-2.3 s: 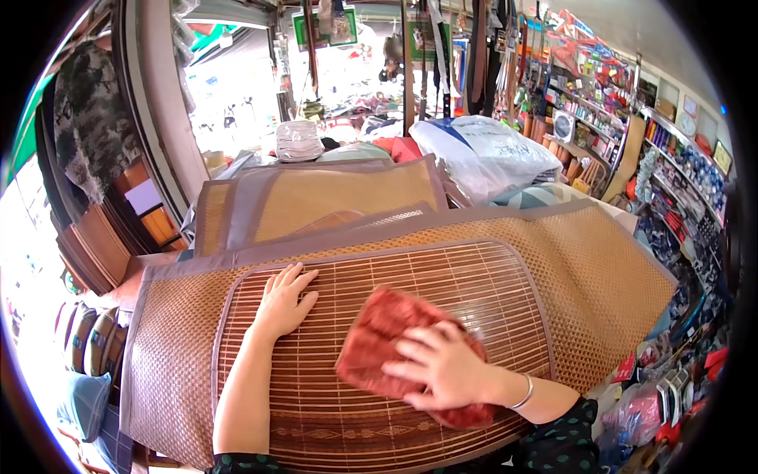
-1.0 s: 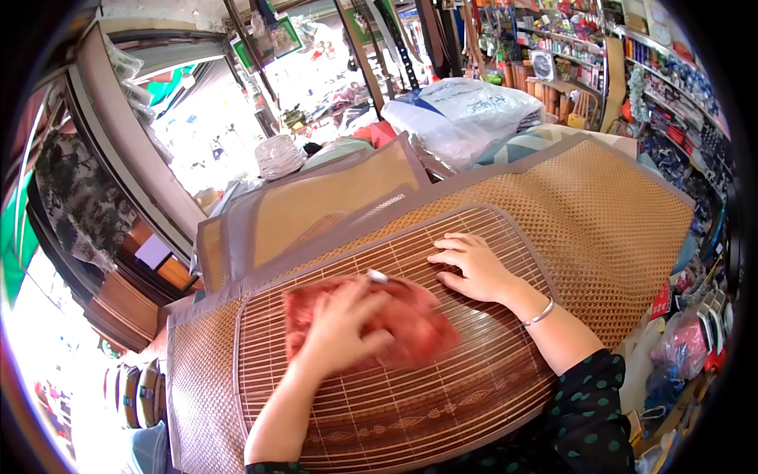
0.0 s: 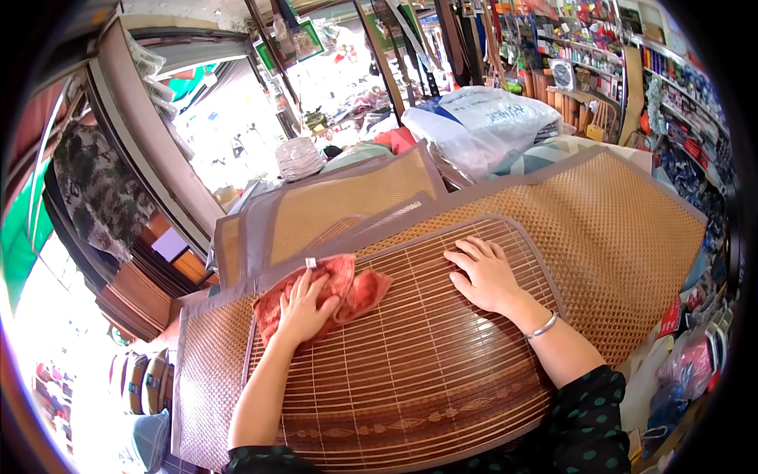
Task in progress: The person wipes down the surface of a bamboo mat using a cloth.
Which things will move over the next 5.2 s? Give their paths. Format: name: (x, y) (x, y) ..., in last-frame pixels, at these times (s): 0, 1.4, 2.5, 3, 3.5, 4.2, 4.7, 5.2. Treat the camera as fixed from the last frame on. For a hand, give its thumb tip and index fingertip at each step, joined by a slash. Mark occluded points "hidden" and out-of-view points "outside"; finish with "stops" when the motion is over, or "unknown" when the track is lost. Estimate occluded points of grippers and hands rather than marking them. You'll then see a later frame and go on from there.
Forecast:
red cloth: (319, 297) (283, 416) (318, 391) (364, 399) (314, 340) (308, 319) (382, 359) (375, 341)
left hand: (344, 303)/(330, 277) (308, 431)/(282, 395) (339, 411)/(325, 367) (388, 426)/(388, 377) (335, 353)/(321, 315) (328, 324)/(313, 294) (398, 371)/(396, 322) (409, 371)/(408, 321)

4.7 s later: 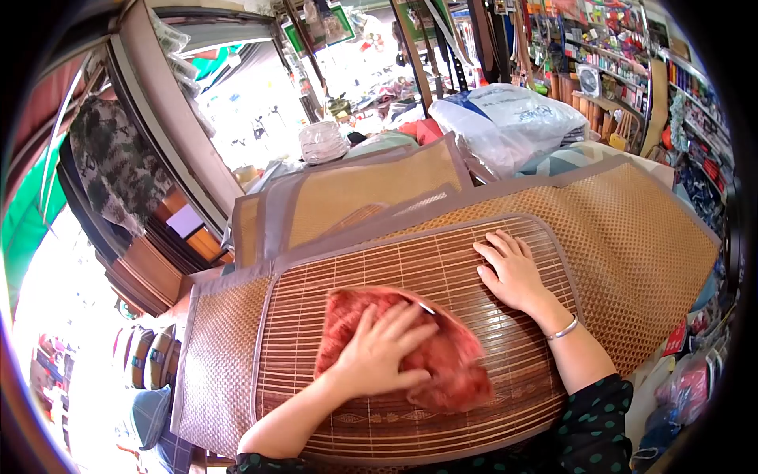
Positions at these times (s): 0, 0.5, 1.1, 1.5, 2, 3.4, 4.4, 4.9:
red cloth: (400, 348) (395, 330) (355, 292) (421, 350) (379, 309) (357, 290) (348, 290) (414, 361)
left hand: (415, 363)/(418, 312) (426, 363)/(430, 312) (382, 309)/(370, 271) (440, 380)/(452, 329) (402, 327)/(395, 283) (377, 301)/(369, 266) (372, 299)/(358, 265) (432, 393)/(448, 343)

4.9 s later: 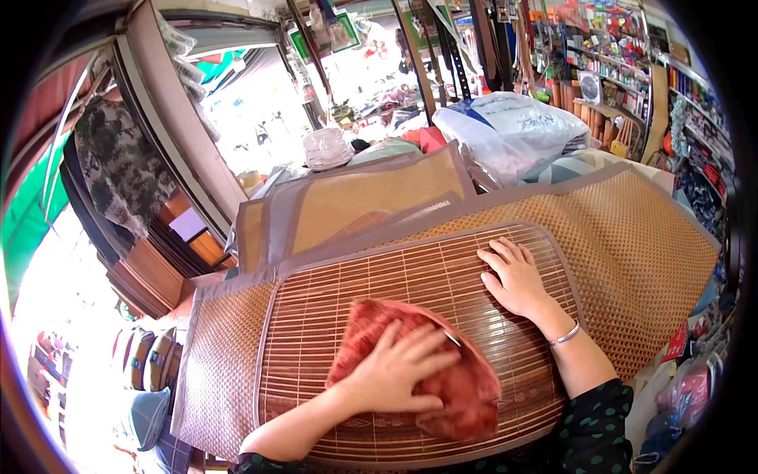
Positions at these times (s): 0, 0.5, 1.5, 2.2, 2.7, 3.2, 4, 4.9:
red cloth: (417, 367) (385, 338) (419, 385) (403, 366) (348, 313) (404, 381) (404, 380) (361, 335)
left hand: (434, 398)/(451, 349) (404, 361)/(403, 313) (439, 424)/(460, 374) (426, 401)/(436, 350) (370, 328)/(360, 289) (422, 413)/(438, 363) (423, 413)/(437, 362) (381, 353)/(374, 311)

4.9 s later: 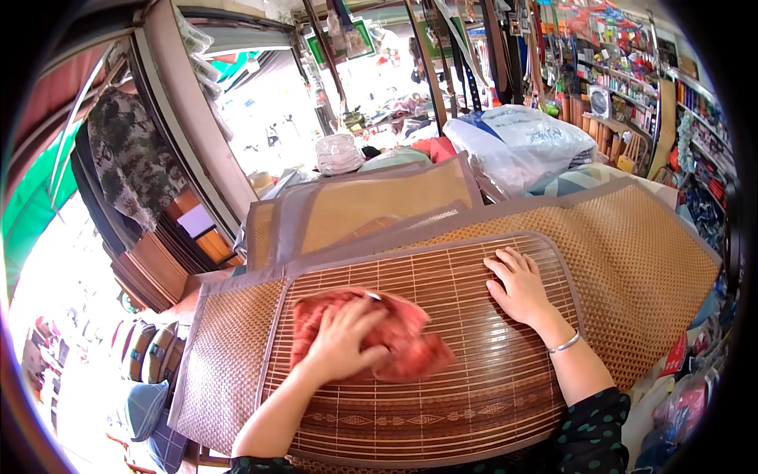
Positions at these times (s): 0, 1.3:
red cloth: (367, 335) (413, 400)
left hand: (386, 354)/(381, 313) (437, 441)/(455, 395)

